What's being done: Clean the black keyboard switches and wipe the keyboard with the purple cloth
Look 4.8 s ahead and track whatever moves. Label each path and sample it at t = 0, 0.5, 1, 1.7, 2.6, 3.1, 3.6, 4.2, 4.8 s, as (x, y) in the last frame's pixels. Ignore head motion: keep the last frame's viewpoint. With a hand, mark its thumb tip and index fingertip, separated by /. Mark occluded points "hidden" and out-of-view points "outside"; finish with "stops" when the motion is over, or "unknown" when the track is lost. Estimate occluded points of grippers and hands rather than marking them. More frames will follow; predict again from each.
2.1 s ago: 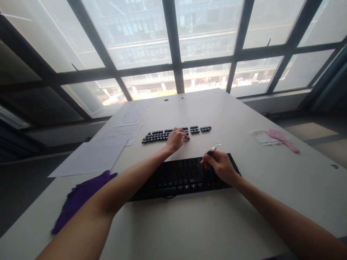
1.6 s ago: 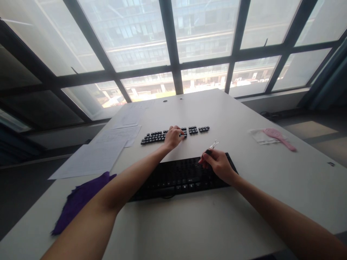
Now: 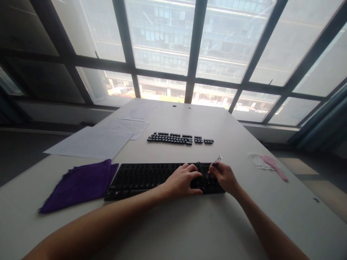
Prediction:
wire keycap puller with black handle: (215, 165) (212, 168) (214, 167) (218, 163) (218, 161) (223, 159) (242, 153) (238, 153) (237, 152)
small black keycap: hidden hidden hidden hidden (213, 166) (216, 165) (207, 150) (208, 153) (208, 156)
left hand: (202, 195)/(204, 177) (207, 188)/(206, 176) (210, 181)/(209, 177) (210, 173)/(211, 173) (209, 173)/(214, 172) (213, 167)/(216, 167) (207, 150)/(208, 151) (214, 172)/(218, 171) (209, 155)/(204, 154)
right hand: (210, 166)/(211, 171) (209, 172)/(208, 176) (211, 170)/(211, 174) (214, 163)/(214, 169) (214, 161)/(215, 167) (219, 157)/(218, 163) (237, 149)/(234, 155) (234, 150)/(232, 156) (234, 150)/(231, 156)

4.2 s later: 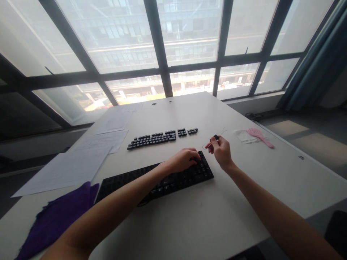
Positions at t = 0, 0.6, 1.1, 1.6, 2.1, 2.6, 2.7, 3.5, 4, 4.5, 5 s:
wire keycap puller with black handle: (216, 138) (215, 138) (215, 138) (215, 138) (215, 138) (214, 138) (214, 138) (203, 148) (195, 158) (204, 156) (206, 153)
small black keycap: (190, 146) (192, 149) (193, 148) (189, 146) (193, 139) (191, 135) (191, 135) (190, 135) stops
left hand: (198, 163)/(201, 162) (194, 147)/(189, 147) (192, 147)/(196, 147) (187, 147)/(191, 150) (193, 139)/(193, 140) (192, 137)/(192, 134) (192, 137)/(192, 135) (192, 140)/(194, 140) (193, 165)/(195, 165) (200, 170)/(199, 166) (198, 168)/(201, 161)
right hand: (212, 136)/(212, 143) (211, 136)/(211, 143) (210, 137)/(210, 144) (210, 137)/(210, 143) (209, 137)/(210, 144) (209, 138)/(209, 144) (209, 137)/(210, 144) (200, 151)/(202, 156) (196, 162)/(198, 167) (201, 158)/(201, 162) (201, 155)/(202, 159)

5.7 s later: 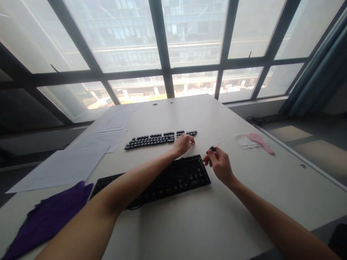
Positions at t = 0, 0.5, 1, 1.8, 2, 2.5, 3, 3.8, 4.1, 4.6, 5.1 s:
wire keycap puller with black handle: (213, 149) (213, 149) (213, 149) (202, 157) (202, 159) (202, 164) (205, 159) (213, 150) (215, 148) (216, 147) (217, 146)
small black keycap: hidden hidden hidden hidden hidden hidden (200, 169) (190, 159) (192, 146) (197, 138) (195, 135)
left hand: (194, 142)/(195, 142) (193, 137)/(194, 137) (193, 136)/(194, 133) (195, 168)/(200, 168) (195, 168)/(200, 169) (200, 175)/(200, 172) (201, 174)/(200, 169) (192, 162)/(195, 156) (192, 147)/(195, 145) (198, 139)/(198, 139) (197, 137)/(197, 136)
right hand: (208, 150)/(208, 156) (209, 149)/(209, 155) (208, 150)/(208, 156) (200, 160)/(200, 165) (199, 163)/(200, 167) (202, 166)/(199, 170) (200, 161)/(202, 166) (208, 149)/(209, 156) (210, 148)/(210, 154) (211, 147)/(211, 154) (212, 146)/(212, 153)

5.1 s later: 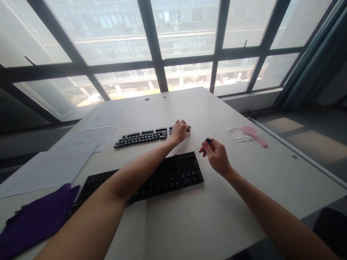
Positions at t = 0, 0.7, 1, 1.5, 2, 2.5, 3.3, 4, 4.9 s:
wire keycap puller with black handle: (208, 142) (201, 147) (198, 150) (198, 160) (199, 155) (200, 150) (205, 145) (219, 136) (222, 134)
long black keycap: hidden hidden hidden hidden hidden (194, 163) (195, 158) (211, 172) (203, 149)
left hand: (189, 132)/(190, 131) (193, 150)/(196, 153) (188, 159)/(194, 157) (188, 161)/(195, 162) (197, 167)/(197, 165) (198, 167)/(199, 162) (197, 166)/(198, 165) (205, 169)/(208, 169) (204, 149)/(206, 143)
right hand: (203, 142)/(203, 148) (197, 149)/(198, 154) (194, 152)/(196, 158) (195, 165)/(195, 170) (197, 159)/(196, 163) (195, 154)/(198, 158) (200, 145)/(201, 151) (214, 134)/(213, 140) (218, 131)/(215, 139)

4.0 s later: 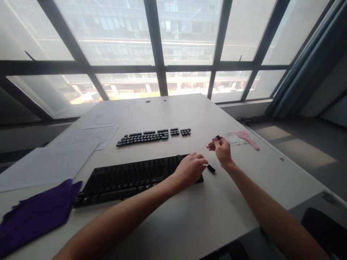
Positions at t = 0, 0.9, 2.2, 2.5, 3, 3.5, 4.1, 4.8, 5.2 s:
long black keycap: (211, 169) (204, 148) (199, 141) (199, 142) (199, 142) (199, 141) (203, 144) (197, 142) (194, 144)
left hand: (206, 167)/(208, 167) (205, 149)/(206, 144) (199, 143)/(200, 142) (196, 139)/(201, 137) (198, 143)/(202, 143) (197, 140)/(201, 142) (197, 143)/(205, 143) (198, 145)/(199, 143) (196, 147)/(193, 144)

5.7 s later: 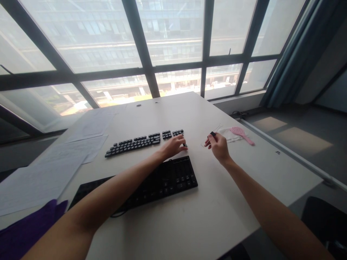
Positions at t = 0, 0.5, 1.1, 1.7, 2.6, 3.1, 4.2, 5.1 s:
wire keycap puller with black handle: (213, 134) (212, 135) (212, 135) (212, 135) (213, 135) (198, 146) (96, 195) (102, 194)
long black keycap: (185, 145) (186, 141) (188, 136) (184, 134) stops
left hand: (188, 148)/(186, 147) (189, 143)/(189, 143) (190, 137)/(190, 136) (187, 136)/(186, 134) (158, 143)/(159, 139) (78, 214)/(87, 193) (90, 213)/(99, 211) (95, 222)/(101, 212)
right hand: (209, 134)/(208, 139) (208, 134)/(208, 140) (208, 134)/(208, 140) (208, 135)/(208, 140) (208, 135)/(208, 140) (193, 146)/(194, 151) (92, 202)/(97, 206) (97, 201)/(98, 207)

